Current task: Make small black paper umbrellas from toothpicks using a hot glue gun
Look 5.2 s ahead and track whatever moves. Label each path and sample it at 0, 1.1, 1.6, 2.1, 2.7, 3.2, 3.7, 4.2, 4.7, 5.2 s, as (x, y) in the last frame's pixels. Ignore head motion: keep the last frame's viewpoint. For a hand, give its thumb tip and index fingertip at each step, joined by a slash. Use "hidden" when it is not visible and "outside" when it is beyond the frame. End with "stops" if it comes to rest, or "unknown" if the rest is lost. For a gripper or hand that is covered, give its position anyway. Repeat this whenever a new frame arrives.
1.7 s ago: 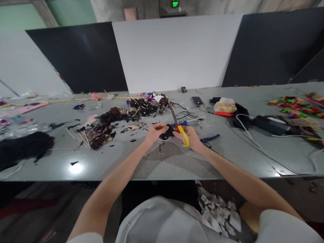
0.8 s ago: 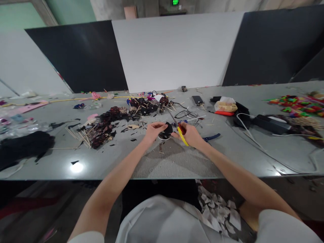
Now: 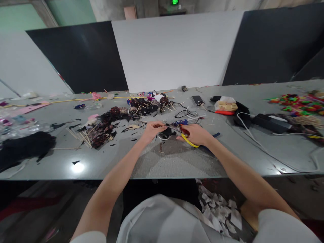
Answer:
scissors with yellow and red handles: (181, 132) (182, 129) (178, 127) (178, 127) (179, 125) (179, 124) (179, 124) (178, 125) (181, 123) (181, 123)
right hand: (177, 137)/(182, 133) (178, 133)/(185, 134) (171, 134)/(178, 135) (171, 134)/(179, 136) (173, 131)/(179, 133) (172, 132)/(176, 133) (173, 130)/(179, 134) (172, 132)/(180, 136) (174, 130)/(179, 132) (173, 129)/(181, 134)

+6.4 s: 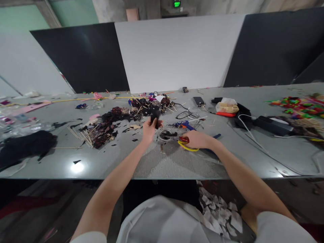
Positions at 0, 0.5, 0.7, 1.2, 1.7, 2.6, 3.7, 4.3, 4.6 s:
round black paper piece: (155, 118) (168, 127) (170, 130) (173, 128) (174, 132) (174, 127) (174, 128) (174, 128) (174, 131)
left hand: (157, 118)/(159, 119) (166, 126)/(166, 129) (171, 128)/(170, 131) (171, 127)/(171, 125) (168, 131)/(170, 128) (174, 129)/(169, 132) (174, 130)/(169, 133) (172, 129)/(170, 129) (171, 130)/(170, 128)
right hand: (181, 147)/(186, 145) (176, 141)/(176, 140) (173, 135)/(175, 126) (177, 128)/(178, 128) (182, 130)/(179, 131) (172, 132)/(174, 132) (176, 129)/(179, 133) (177, 129)/(177, 129) (178, 129)/(176, 128)

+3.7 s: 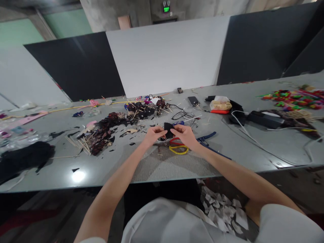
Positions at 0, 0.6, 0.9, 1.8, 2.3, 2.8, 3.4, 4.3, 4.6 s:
scissors with yellow and red handles: (173, 144) (173, 144) (173, 144) (173, 144) (173, 144) (173, 145) (177, 130) (176, 133) (176, 133)
round black paper piece: (169, 130) (168, 129) (169, 133) (170, 131) (168, 131) (156, 121) (150, 121) (163, 130) (164, 131)
left hand: (168, 131)/(165, 135) (167, 130)/(165, 131) (166, 131)/(165, 129) (170, 135)/(168, 131) (170, 134)/(169, 137) (159, 124)/(158, 127) (154, 122)/(152, 124) (165, 133)/(162, 136) (166, 134)/(163, 137)
right hand: (170, 130)/(175, 134) (171, 129)/(172, 129) (173, 130)/(170, 129) (172, 130)/(172, 123) (172, 130)/(172, 127) (173, 149)/(173, 145) (175, 137)/(176, 132) (173, 139)/(177, 134) (172, 138)/(178, 136)

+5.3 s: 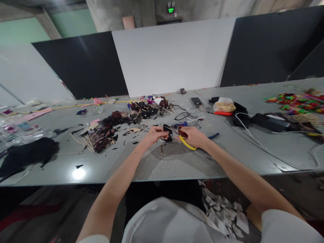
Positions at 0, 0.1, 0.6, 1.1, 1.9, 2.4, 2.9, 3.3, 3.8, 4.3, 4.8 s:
scissors with yellow and red handles: (179, 134) (179, 134) (179, 134) (180, 135) (181, 132) (180, 133) (179, 136) (180, 136) (180, 135) (177, 126) (179, 126)

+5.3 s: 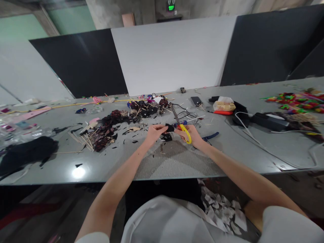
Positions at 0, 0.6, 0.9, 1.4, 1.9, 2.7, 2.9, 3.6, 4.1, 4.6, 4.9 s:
scissors with yellow and red handles: (179, 125) (177, 134) (174, 140) stops
round black paper piece: (170, 128) (165, 124) (166, 124) (172, 127) (171, 129) (172, 129) (171, 128) (171, 127) (172, 129) (171, 132) (172, 135)
right hand: (173, 132)/(178, 133) (176, 136)/(180, 138) (178, 143)/(175, 141) (173, 130)/(174, 128) (173, 133)/(174, 123) (176, 128)/(179, 131) (175, 127)/(176, 129) (175, 128)/(177, 131) (179, 128)/(176, 128) (179, 131)/(174, 132) (176, 130)/(175, 132)

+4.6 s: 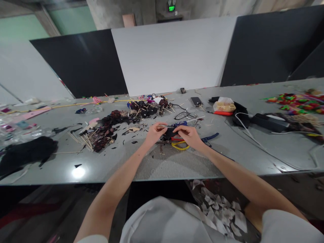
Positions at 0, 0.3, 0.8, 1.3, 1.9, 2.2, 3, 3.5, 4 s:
round black paper piece: (170, 133) (172, 135) (173, 128) (174, 127) (173, 128) (174, 131) (172, 130) (169, 135) (168, 135)
left hand: (169, 128)/(167, 125) (170, 132)/(170, 128) (170, 127)/(171, 131) (174, 131)/(172, 134) (171, 129)/(170, 127) (170, 129)/(170, 127) (169, 129)/(169, 129) stops
right hand: (178, 132)/(174, 133) (175, 130)/(174, 132) (175, 129)/(176, 131) (176, 128)/(177, 129) (176, 130)/(175, 126) (177, 130)/(176, 129) (175, 130)/(175, 125) (173, 134)/(172, 128) (172, 137)/(171, 129)

